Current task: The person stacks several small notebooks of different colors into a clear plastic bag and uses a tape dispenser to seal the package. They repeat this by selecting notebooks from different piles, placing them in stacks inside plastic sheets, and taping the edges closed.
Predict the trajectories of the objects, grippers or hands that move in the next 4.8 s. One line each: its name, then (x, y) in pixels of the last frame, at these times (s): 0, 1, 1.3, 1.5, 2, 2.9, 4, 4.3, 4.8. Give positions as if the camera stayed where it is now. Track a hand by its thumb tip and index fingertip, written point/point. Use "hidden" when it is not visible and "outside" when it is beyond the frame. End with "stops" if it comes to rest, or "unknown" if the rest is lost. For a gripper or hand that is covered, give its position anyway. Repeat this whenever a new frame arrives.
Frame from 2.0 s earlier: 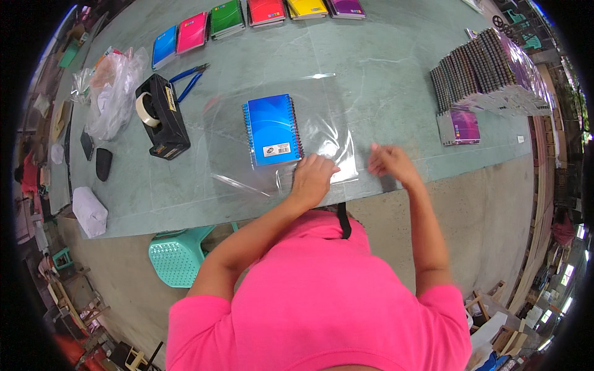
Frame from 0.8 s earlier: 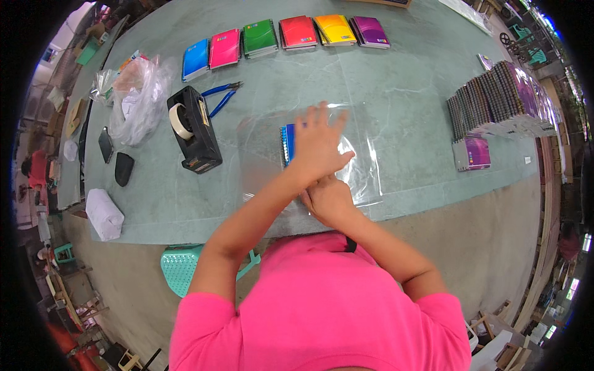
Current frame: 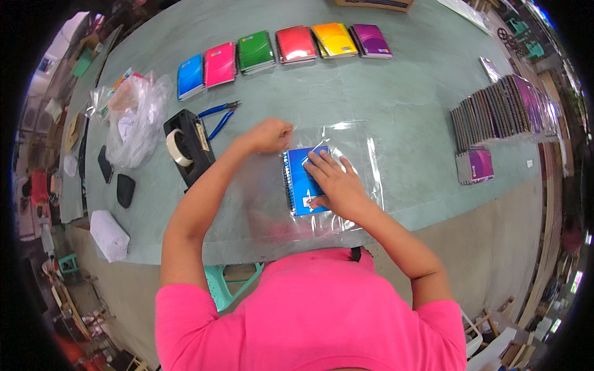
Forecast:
stack of spiral notebooks: (308, 181) (310, 178) (312, 176) (312, 175) (316, 170) (323, 167) (315, 165) (311, 167) (317, 167)
left hand: (286, 145)/(289, 136) (316, 194)/(307, 188) (316, 190)/(308, 184) (316, 190)/(308, 184) (323, 190)/(314, 181) (201, 200)/(201, 204) (309, 191)/(285, 151) (320, 197)/(302, 154) (302, 210)/(305, 206)
right hand: (315, 205)/(309, 164) (317, 193)/(306, 154) (296, 128)/(296, 113) (304, 147)/(294, 116) (324, 157)/(294, 136) (322, 184)/(315, 168) (330, 196)/(337, 154) (316, 200)/(319, 153) (335, 195)/(329, 180)

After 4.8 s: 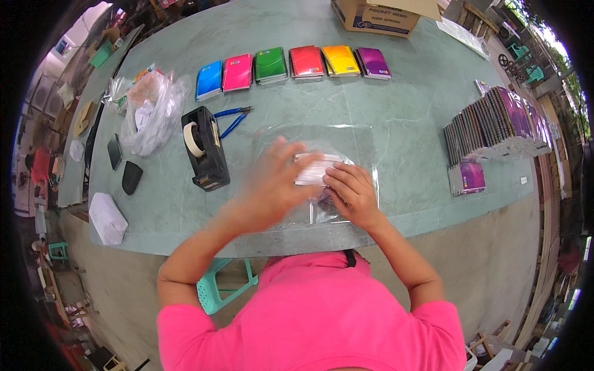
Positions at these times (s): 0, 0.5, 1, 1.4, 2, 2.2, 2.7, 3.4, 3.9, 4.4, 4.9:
stack of spiral notebooks: (317, 173) (317, 175) (317, 167) (319, 175) (315, 175) (315, 176) (317, 178) (313, 175) (318, 172) (303, 153) (319, 171)
clear plastic wrapping sheet: (317, 174) (319, 174) (317, 169) (319, 175) (315, 177) (314, 179) (316, 180) (314, 178) (317, 175) (297, 155) (319, 171)
left hand: (302, 198)/(305, 194) (320, 168)/(321, 163) (311, 189)/(308, 164) (314, 175)/(315, 160) (285, 189)/(281, 178) (192, 169)/(192, 173) (211, 197)/(213, 201) (317, 182)/(308, 191) (324, 208)/(313, 213) (305, 185)/(285, 157) (312, 161)/(309, 152)
right hand: (332, 193)/(328, 176) (327, 194)/(319, 184) (320, 190)/(323, 182) (326, 175)/(326, 159) (327, 195)/(321, 184) (321, 193)/(325, 186) (321, 189)/(325, 185) (321, 190)/(318, 159) (313, 173)/(308, 146) (326, 181)/(330, 139) (330, 153)/(320, 157)

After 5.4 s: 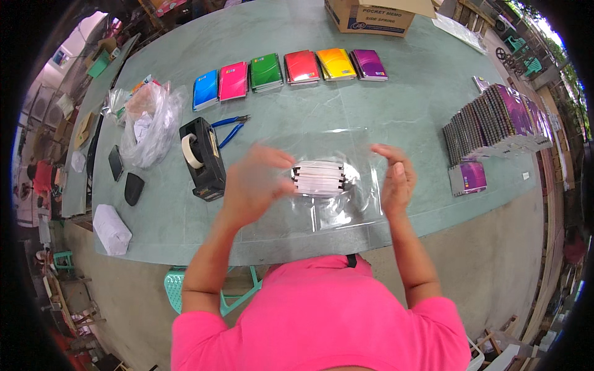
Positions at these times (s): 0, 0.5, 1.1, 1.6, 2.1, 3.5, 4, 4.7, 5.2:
stack of spiral notebooks: (318, 178) (316, 178) (314, 181) (313, 189) (315, 182) (312, 185) (316, 182) (317, 180) (317, 177)
left hand: (288, 182)/(290, 172) (314, 249)/(312, 235) (300, 228)/(308, 222) (313, 176)/(312, 172) (296, 180)/(302, 157) (307, 216)/(313, 203) (191, 170)/(194, 176) (270, 197)/(278, 205) (308, 199)/(289, 188)
right hand: (385, 167)/(369, 157) (341, 199)/(335, 179) (334, 201)/(326, 185) (331, 204)/(319, 191) (334, 204)/(321, 192) (322, 204)/(319, 195) (322, 195)/(322, 191) (323, 195)/(319, 177) (315, 184)/(320, 157)

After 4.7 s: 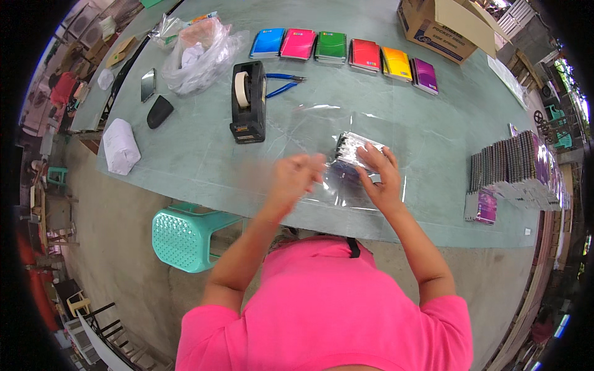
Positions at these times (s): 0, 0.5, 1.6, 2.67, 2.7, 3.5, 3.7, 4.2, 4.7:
stack of spiral notebooks: (358, 155) (356, 154) (483, 206) (492, 204) stops
clear plastic wrapping sheet: (358, 155) (356, 154) (483, 206) (492, 204) stops
blue spiral notebook: (267, 42) (267, 42) (267, 42) (260, 49) (261, 48) (385, 108) (381, 109) (388, 118) (386, 145)
pink spiral notebook: (299, 44) (299, 44) (299, 44) (299, 44) (299, 44) (295, 42) (306, 33) (374, 124) (372, 126)
green spiral notebook: (331, 45) (331, 45) (331, 45) (331, 45) (331, 45) (331, 45) (331, 45) (329, 42) (395, 115)
left hand: (314, 152)/(317, 164) (341, 172)/(326, 155) (393, 207)/(412, 191) (256, 52)/(244, 50) (258, 49)/(247, 47) (295, 61)/(297, 49) (303, 45)/(309, 40) (337, 61)/(341, 51) (389, 111)/(387, 104)
right hand: (360, 170)/(365, 151) (358, 156)/(370, 134) (494, 216)/(488, 213) (480, 161)/(485, 152) (475, 157)/(481, 148) (391, 107)/(388, 104) (388, 106)/(383, 105) (387, 122)/(382, 119) (399, 119)/(390, 116)

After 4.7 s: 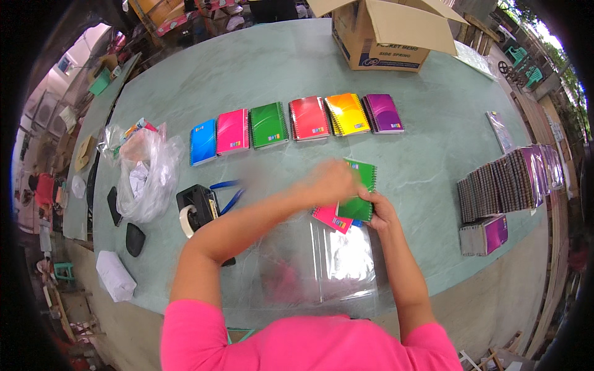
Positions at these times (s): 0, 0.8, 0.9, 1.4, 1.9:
blue spiral notebook: (356, 222) (388, 227) (396, 230) (337, 195) hidden
pink spiral notebook: (334, 213) (361, 215) (369, 219) (338, 236) (325, 206)
green spiral notebook: (356, 190) (395, 216) (403, 219) hidden hidden
red spiral notebook: (308, 118) (378, 194) (387, 198) (361, 201) (357, 173)
yellow spiral notebook: (347, 113) (347, 113) (342, 109) (360, 240) (357, 204)
pink spiral notebook: (232, 131) (232, 131) (232, 131) (232, 131) (273, 105)
left hand: (348, 187)/(344, 175) (351, 133)/(349, 121) (341, 129)/(344, 119) (327, 163)/(333, 153) (271, 103)/(260, 104)
right hand: (363, 190)/(352, 185) (388, 197)/(381, 190) (396, 201)/(389, 193) (377, 213)/(356, 208) (377, 181)/(359, 179)

